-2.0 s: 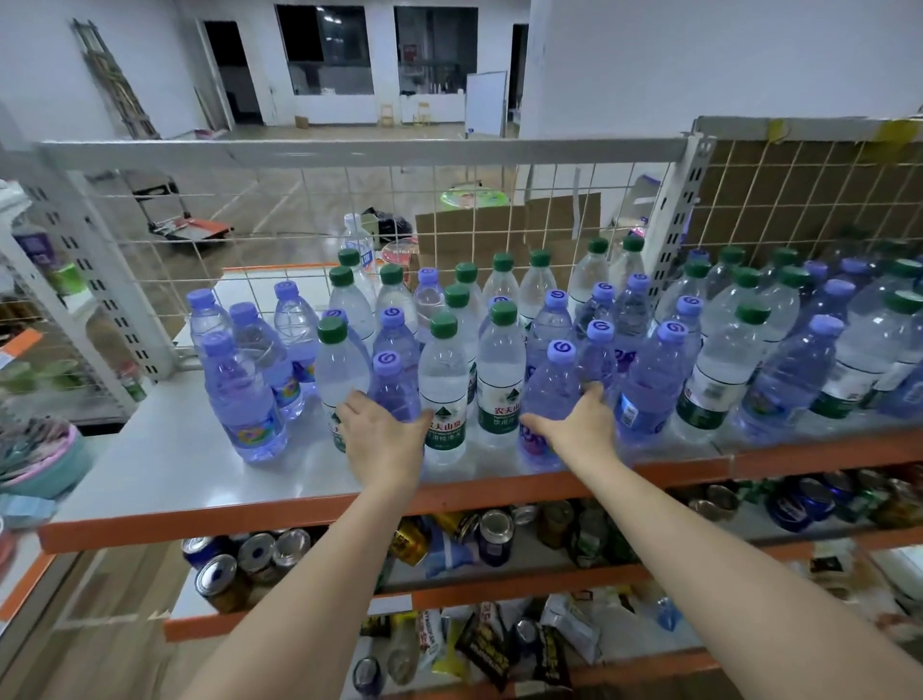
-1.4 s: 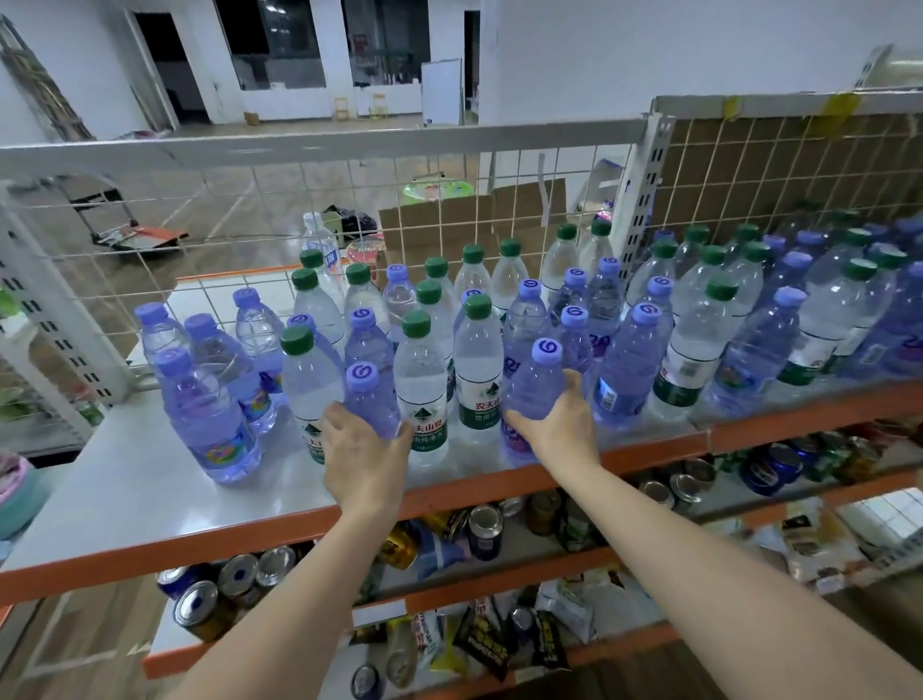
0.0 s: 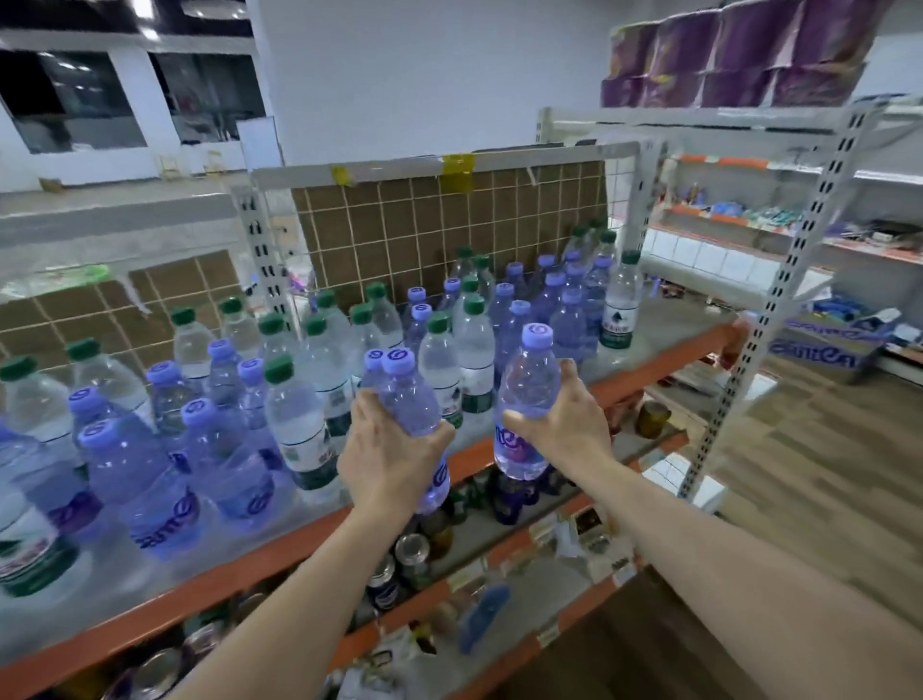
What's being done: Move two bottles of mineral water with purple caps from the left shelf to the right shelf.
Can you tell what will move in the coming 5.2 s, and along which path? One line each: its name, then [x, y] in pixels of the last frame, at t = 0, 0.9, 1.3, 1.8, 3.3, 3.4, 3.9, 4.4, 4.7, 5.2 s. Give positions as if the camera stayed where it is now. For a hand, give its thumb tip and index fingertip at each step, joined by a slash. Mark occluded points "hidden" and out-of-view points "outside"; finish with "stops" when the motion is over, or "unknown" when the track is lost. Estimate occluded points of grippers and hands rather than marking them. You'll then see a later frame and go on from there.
purple-capped water bottle: [414, 430] [571, 348] [651, 324] [686, 290] [648, 290] stops
purple-capped water bottle: [526, 401] [631, 328] [679, 305] [691, 289] [679, 286] stops
left hand: [445, 417]/[387, 408] [597, 345]/[550, 336] [665, 321]/[630, 312] [702, 291]/[670, 279] [681, 267]/[670, 275] [667, 268]/[663, 277] [560, 325]/[556, 339] [390, 406]/[390, 422] [274, 460]/[278, 478] [157, 488]/[112, 495]
right hand: [503, 410]/[550, 366] [606, 333]/[642, 310] [663, 310]/[684, 290] [684, 289]/[696, 271] [676, 269]/[685, 258] [668, 266]/[668, 260] [581, 307]/[583, 299] [444, 375]/[444, 364] [350, 415]/[347, 404] [229, 479]/[230, 425]

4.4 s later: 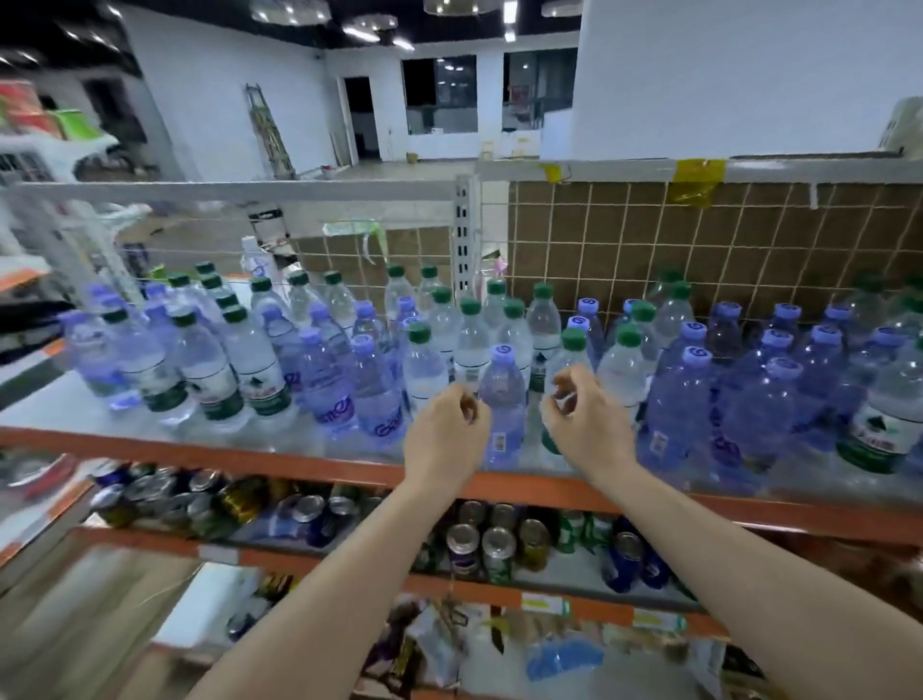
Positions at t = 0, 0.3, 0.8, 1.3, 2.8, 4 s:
purple-capped water bottle: [326, 380] [326, 380] [326, 380] [316, 377] [413, 415] [878, 436]
purple-capped water bottle: [375, 390] [375, 390] [375, 390] [368, 387] [501, 425] outside
left hand: [475, 400]/[470, 414] [372, 401]/[371, 416] [315, 385]/[295, 378] [333, 384]/[315, 365] [434, 419]/[406, 373] outside/[854, 410]
right hand: [548, 395]/[554, 384] [447, 393]/[449, 383] [354, 401]/[374, 363] [339, 393]/[394, 366] [464, 428]/[518, 399] [920, 448]/outside

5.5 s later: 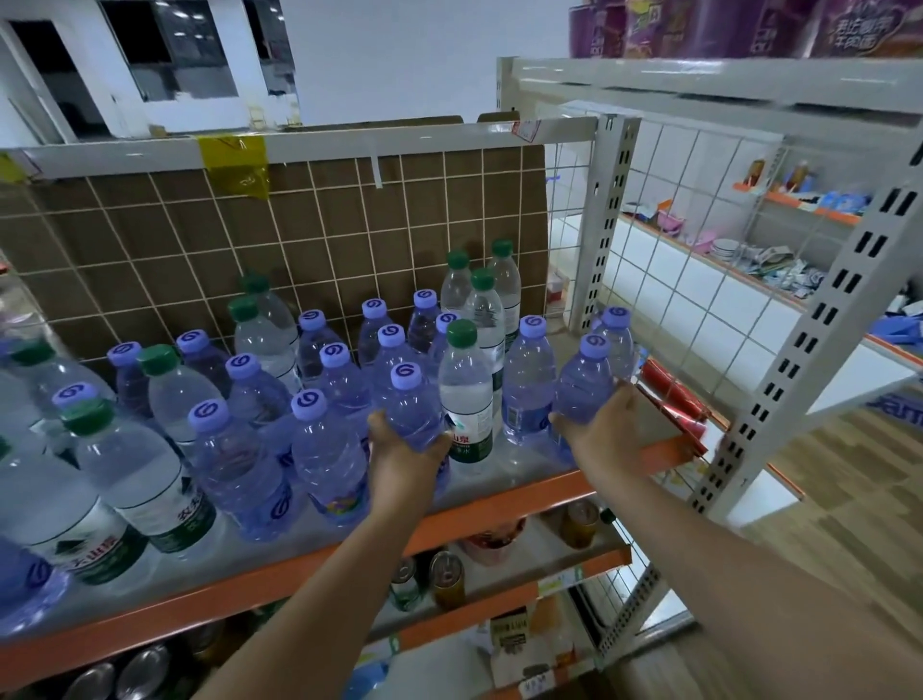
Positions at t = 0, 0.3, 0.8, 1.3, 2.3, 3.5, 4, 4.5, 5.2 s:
purple-capped water bottle: outside outside outside outside outside outside outside outside [162, 613]
purple-capped water bottle: outside outside outside outside outside outside outside outside [337, 600]
left hand: [449, 431]/[395, 411] [423, 436]/[388, 421] [132, 579]/[121, 598] outside outside outside outside outside [197, 605]/[130, 553]
right hand: [551, 413]/[609, 379] [556, 404]/[610, 385] [304, 535]/[322, 495] outside outside outside outside outside [258, 603]/[360, 526]

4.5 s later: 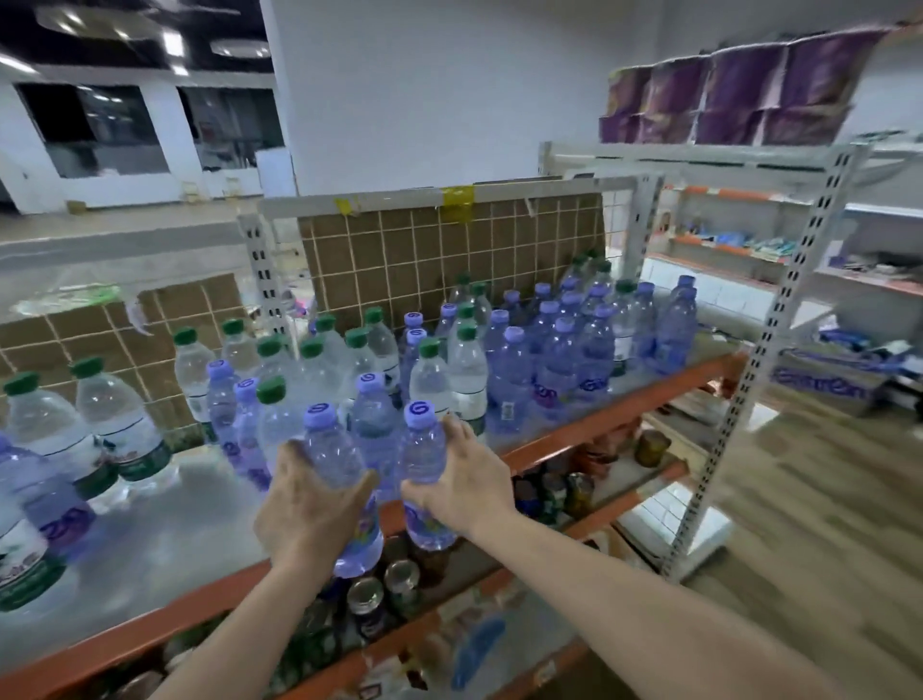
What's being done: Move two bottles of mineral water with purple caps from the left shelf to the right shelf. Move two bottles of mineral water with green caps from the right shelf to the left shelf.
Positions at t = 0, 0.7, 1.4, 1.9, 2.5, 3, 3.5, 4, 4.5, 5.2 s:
purple-capped water bottle: [340, 488] [573, 402] [664, 341] [672, 323] [660, 323] [660, 326] [673, 320] [676, 313] stops
purple-capped water bottle: [425, 475] [634, 402] [702, 351] [719, 323] [709, 316] [706, 319] [710, 316] stops
left hand: [370, 464]/[310, 457] [594, 392]/[547, 377] [684, 339]/[645, 326] [686, 324]/[650, 310] [675, 328]/[638, 315] [673, 330]/[632, 310] [680, 312]/[643, 295] [645, 310]/[632, 316] [535, 353]/[502, 345] [490, 356]/[446, 348]
right hand: [398, 475]/[436, 417] [612, 395]/[644, 358] [683, 339]/[711, 322] [708, 316]/[727, 299] [702, 312]/[717, 295] [700, 315]/[717, 298] [706, 309]/[723, 296] [694, 289]/[695, 284] [622, 323]/[637, 301] [603, 314]/[628, 307]

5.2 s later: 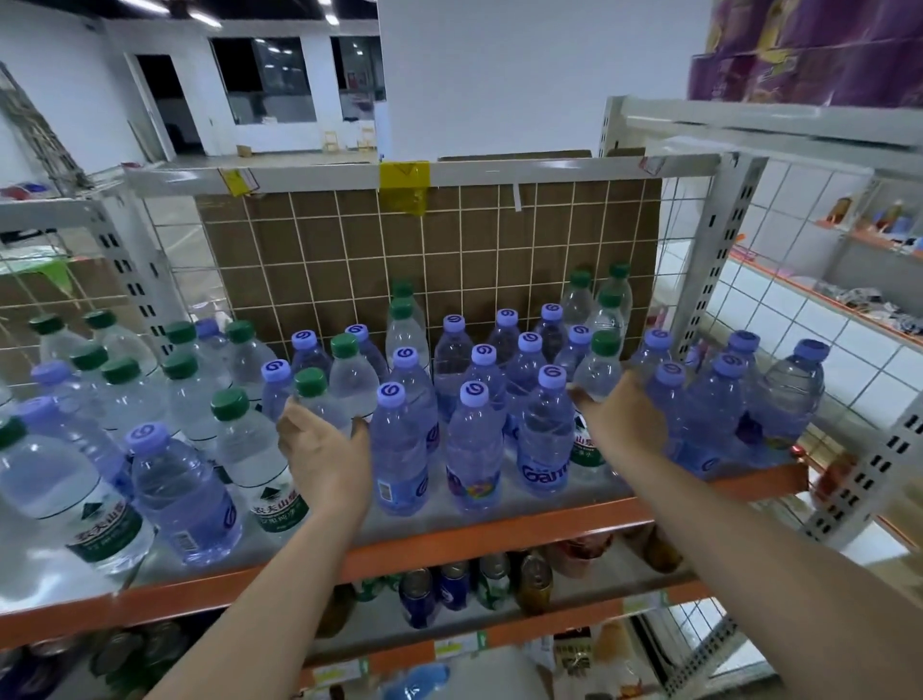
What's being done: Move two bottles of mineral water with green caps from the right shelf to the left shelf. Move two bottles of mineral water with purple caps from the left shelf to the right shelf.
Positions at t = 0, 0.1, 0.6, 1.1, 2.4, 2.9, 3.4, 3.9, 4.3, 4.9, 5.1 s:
green-capped water bottle: [322, 430] [328, 430] [325, 436] [314, 492] outside outside outside outside outside outside outside
green-capped water bottle: [594, 398] [594, 398] [608, 393] [623, 449] outside outside outside outside outside outside outside
left hand: [357, 418]/[292, 398] [357, 422]/[298, 398] [355, 423]/[290, 403] [347, 445]/[269, 423] outside outside outside outside outside outside outside
right hand: [567, 379]/[623, 370] [571, 380]/[623, 374] [591, 372]/[639, 376] [594, 408]/[649, 381] outside outside outside outside outside outside outside

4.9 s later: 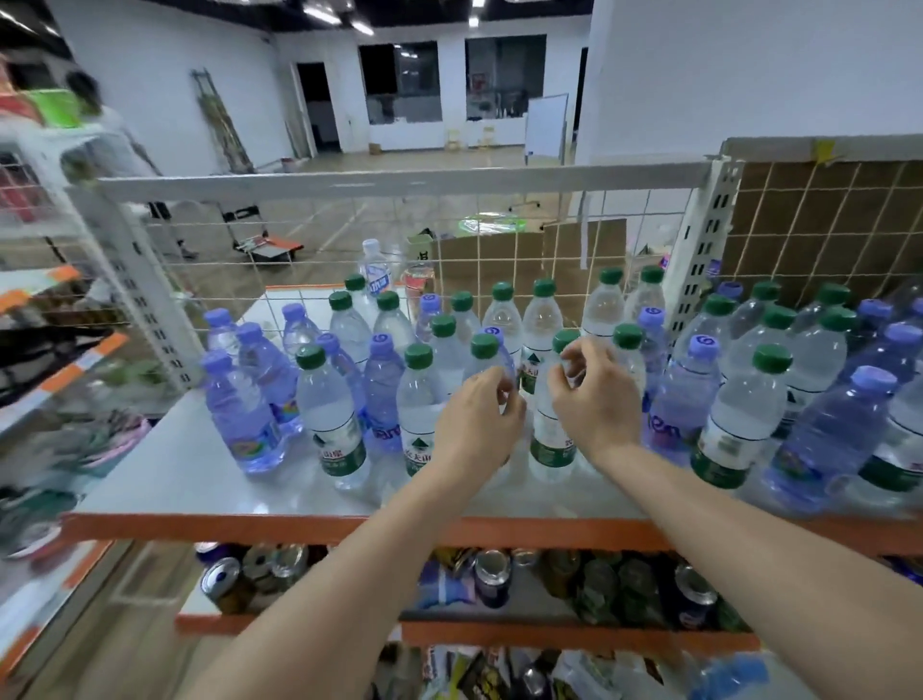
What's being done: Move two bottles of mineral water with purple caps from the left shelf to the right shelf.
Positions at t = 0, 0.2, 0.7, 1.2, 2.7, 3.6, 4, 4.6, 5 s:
purple-capped water bottle: [384, 390] [384, 390] [384, 390] [388, 387] [340, 208] outside outside outside outside
purple-capped water bottle: [498, 351] [498, 351] [495, 354] [492, 356] [533, 241] outside outside outside outside
left hand: [509, 387]/[507, 391] [470, 387]/[466, 392] [380, 329]/[362, 316] [400, 355]/[382, 358] [380, 130]/[355, 137] outside/[903, 335] outside outside outside
right hand: [555, 366]/[562, 363] [512, 378]/[521, 380] [493, 300]/[500, 289] [487, 357]/[492, 361] [518, 150]/[536, 166] outside outside outside outside

